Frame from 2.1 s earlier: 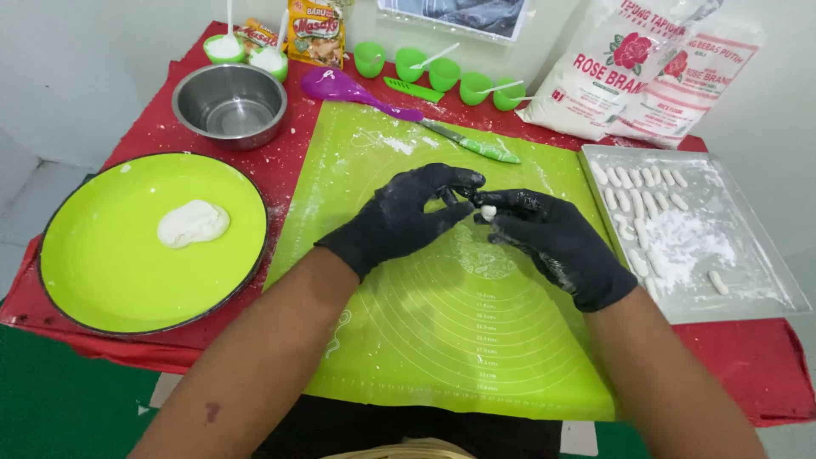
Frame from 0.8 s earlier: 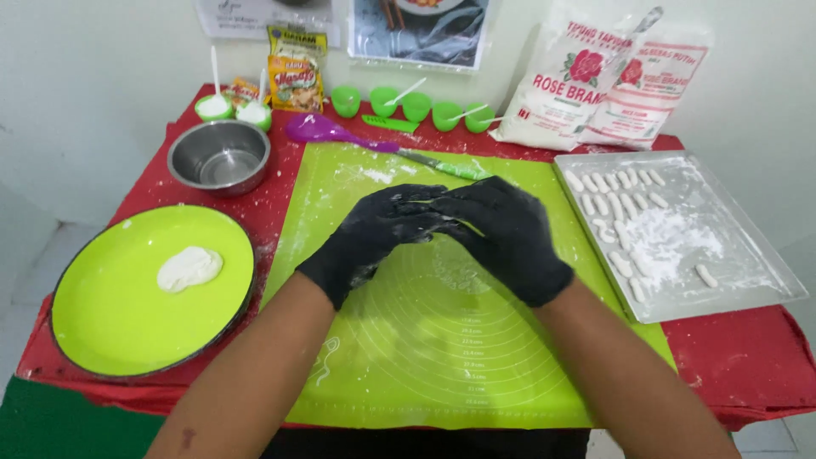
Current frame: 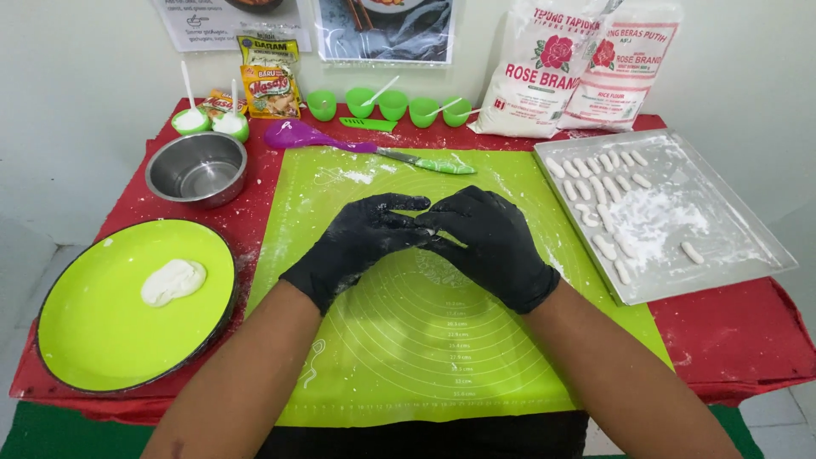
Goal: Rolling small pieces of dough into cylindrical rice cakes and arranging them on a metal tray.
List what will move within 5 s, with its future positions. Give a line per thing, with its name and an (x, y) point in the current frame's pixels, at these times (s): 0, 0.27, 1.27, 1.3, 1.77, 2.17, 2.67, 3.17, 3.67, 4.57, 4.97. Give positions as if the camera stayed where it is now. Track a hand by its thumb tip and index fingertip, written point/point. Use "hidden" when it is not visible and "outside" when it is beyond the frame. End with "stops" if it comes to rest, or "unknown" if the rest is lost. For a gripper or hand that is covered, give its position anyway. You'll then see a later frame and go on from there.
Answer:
small piece of white dough: hidden hidden (428, 232) (428, 234) (418, 211) (395, 185) stops
left hand: (422, 236)/(424, 198) (412, 231)/(417, 195) (419, 232)/(420, 195) (420, 233)/(422, 196) (414, 218)/(411, 184) (392, 193)/(380, 162) (396, 191)/(383, 162) stops
right hand: (420, 237)/(422, 218) (421, 228)/(420, 217) (417, 241)/(417, 219) (417, 241)/(418, 219) (438, 227)/(433, 213) (480, 270)/(457, 267) (472, 255)/(457, 249) (465, 273)/(449, 269) (452, 245)/(453, 233) (500, 183)/(505, 175) (504, 189)/(507, 178)

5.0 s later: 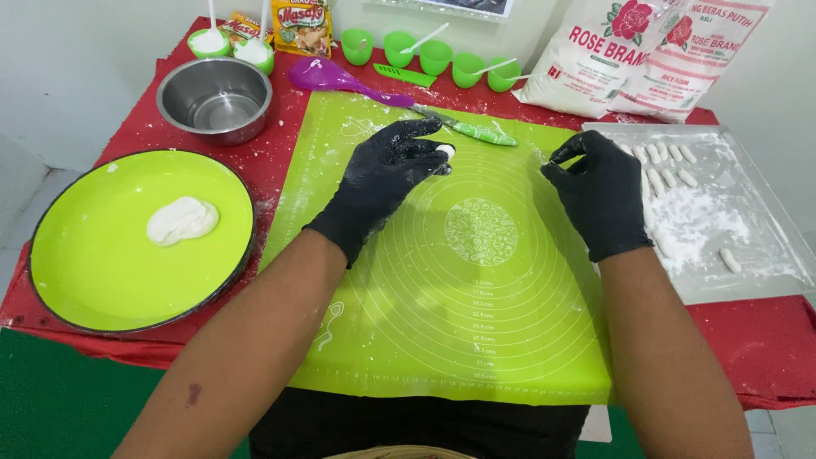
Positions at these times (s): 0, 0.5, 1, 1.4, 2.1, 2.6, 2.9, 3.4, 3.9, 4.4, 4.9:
small piece of white dough: (446, 150) (453, 158) (476, 183) (491, 180) (492, 179) (489, 185) (481, 192) (478, 193) (472, 183) (475, 199) (476, 204)
left hand: (447, 158)/(437, 119) (453, 169)/(446, 129) (456, 172)/(467, 150) (441, 154)/(455, 137) (455, 174)/(458, 146) (466, 193)/(472, 166) (472, 206)/(475, 169) (465, 190)/(471, 157) (460, 185)/(463, 145) (468, 198)/(473, 160) (467, 205)/(475, 163)
right hand: (552, 170)/(559, 157) (536, 163)/(535, 139) (479, 183)/(474, 169) (482, 189)/(484, 165) (482, 187)/(485, 160) (477, 193)/(482, 171) (470, 195)/(475, 178) (466, 199)/(470, 174) (476, 190)/(467, 173) (461, 208)/(468, 186) (459, 213)/(466, 189)

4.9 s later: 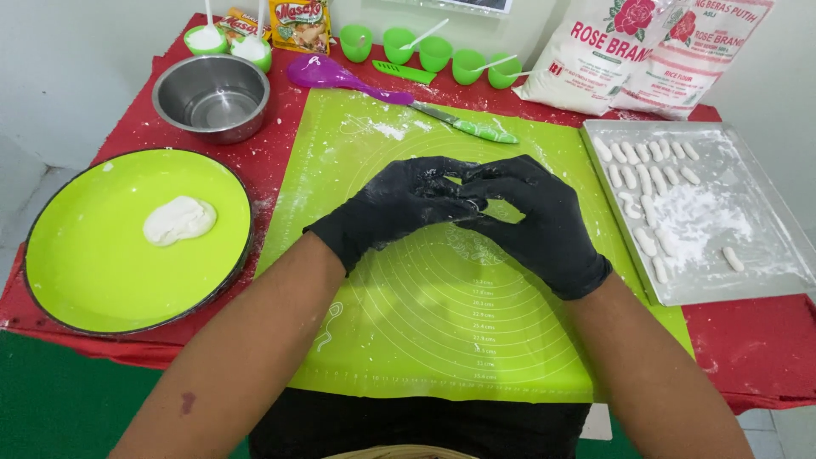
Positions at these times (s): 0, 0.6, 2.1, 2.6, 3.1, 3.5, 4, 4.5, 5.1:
small piece of white dough: (474, 203) (471, 197) (474, 206) (472, 205) (474, 203) (474, 203) hidden hidden (455, 220)
left hand: (466, 204)/(473, 161) (463, 204)/(472, 154) (471, 210)/(476, 166) (466, 201)/(470, 159) (464, 202)/(470, 161) (465, 199)/(471, 157) (463, 203)/(470, 159) (467, 204)/(471, 161) (435, 146)/(440, 135)
right hand: (458, 212)/(464, 188) (455, 215)/(464, 175) (454, 216)/(462, 191) (455, 215)/(462, 186) (454, 214)/(465, 183) (453, 216)/(462, 181) (457, 213)/(462, 185) (462, 206)/(463, 189) (462, 214)/(458, 203)

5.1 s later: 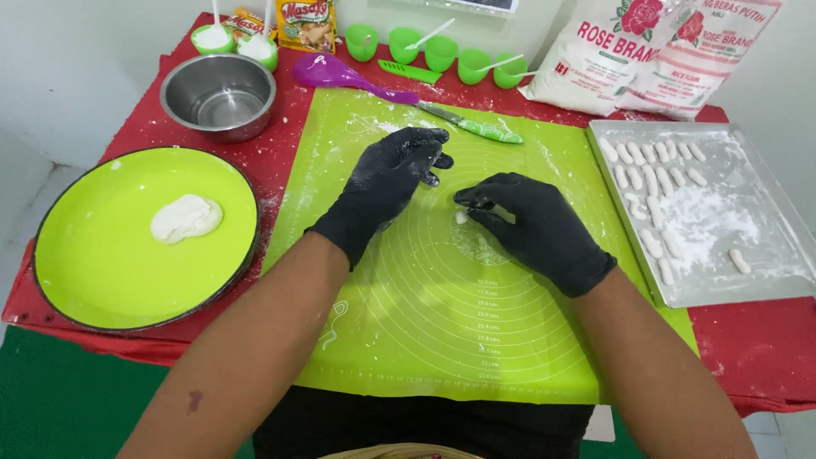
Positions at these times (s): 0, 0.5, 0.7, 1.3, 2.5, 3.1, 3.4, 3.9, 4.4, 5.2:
small piece of white dough: (460, 218) (467, 229) (470, 234) (480, 249) hidden hidden hidden hidden (495, 246) (439, 202)
left hand: (441, 144)/(446, 133) (439, 150)/(446, 139) (438, 151)/(445, 142) (426, 140)/(437, 132) (387, 114)/(389, 85) (389, 115)/(395, 87) (369, 111)/(370, 75) (377, 110)/(378, 77) (380, 114)/(388, 82) (365, 99)/(364, 68)
right hand: (467, 212)/(463, 201) (465, 236)/(447, 212) (478, 253)/(455, 224) (475, 286)/(467, 217) (491, 319)/(473, 251) (428, 251)/(414, 189) (371, 140)/(357, 97) (449, 276)/(435, 212) (498, 296)/(492, 225) (399, 137)/(393, 108)

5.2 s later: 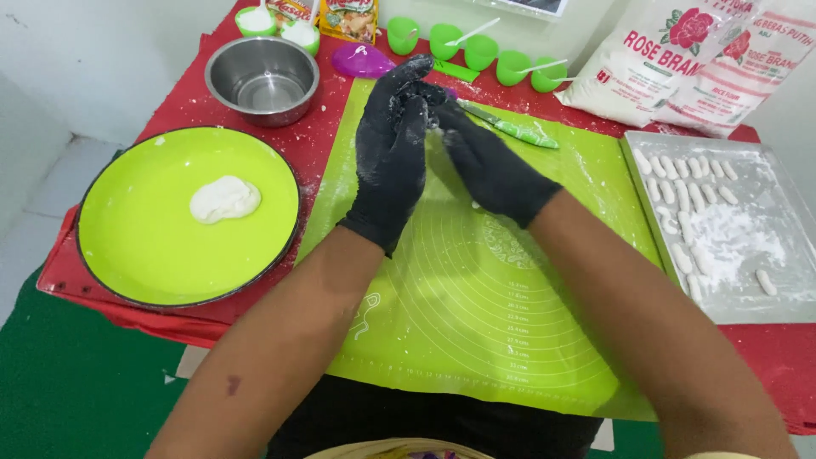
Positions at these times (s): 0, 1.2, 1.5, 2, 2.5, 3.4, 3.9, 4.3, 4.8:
small piece of white dough: (476, 204) (508, 242) (509, 241) (525, 204) (525, 205) (535, 204) stops
left hand: (417, 96)/(419, 65) (444, 116)/(458, 90) (453, 121)/(466, 97) (524, 218)/(532, 176) (512, 208)/(516, 190) (525, 210)/(528, 183) (519, 210)/(520, 187) (514, 213)/(519, 191) (523, 204)/(532, 172)
right hand: (445, 136)/(435, 107) (504, 251)/(501, 227) (507, 253)/(496, 231) (532, 219)/(536, 191) (528, 210)/(538, 195) (538, 212)/(544, 196) (530, 217)/(542, 188) (525, 221)/(537, 201) (534, 212)/(546, 192)

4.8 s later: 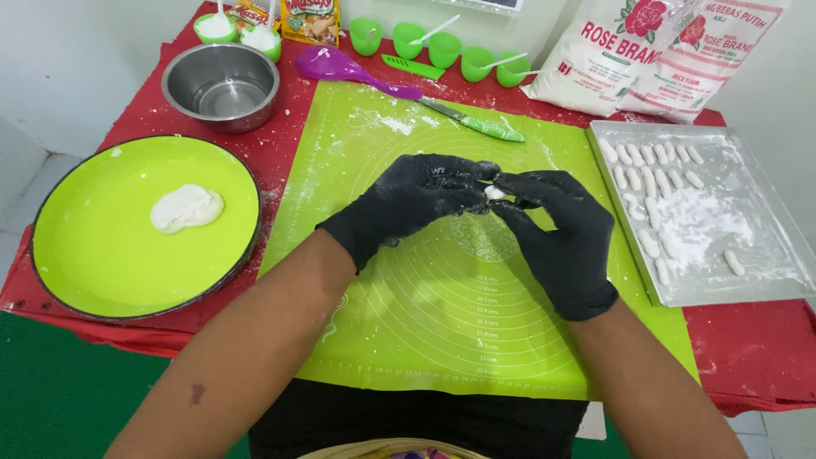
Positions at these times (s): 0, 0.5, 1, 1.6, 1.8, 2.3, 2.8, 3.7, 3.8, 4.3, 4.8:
small piece of white dough: (493, 193) (497, 201) (498, 206) (492, 199) (492, 191) (490, 200) (487, 200) (489, 205) stops
left hand: (484, 196)/(491, 164) (482, 199)/(479, 183) (479, 210)/(483, 184) (481, 203)/(480, 179) (479, 192)/(480, 171) (482, 205)/(484, 178) (485, 208)/(487, 177) (482, 206)/(489, 171) stops

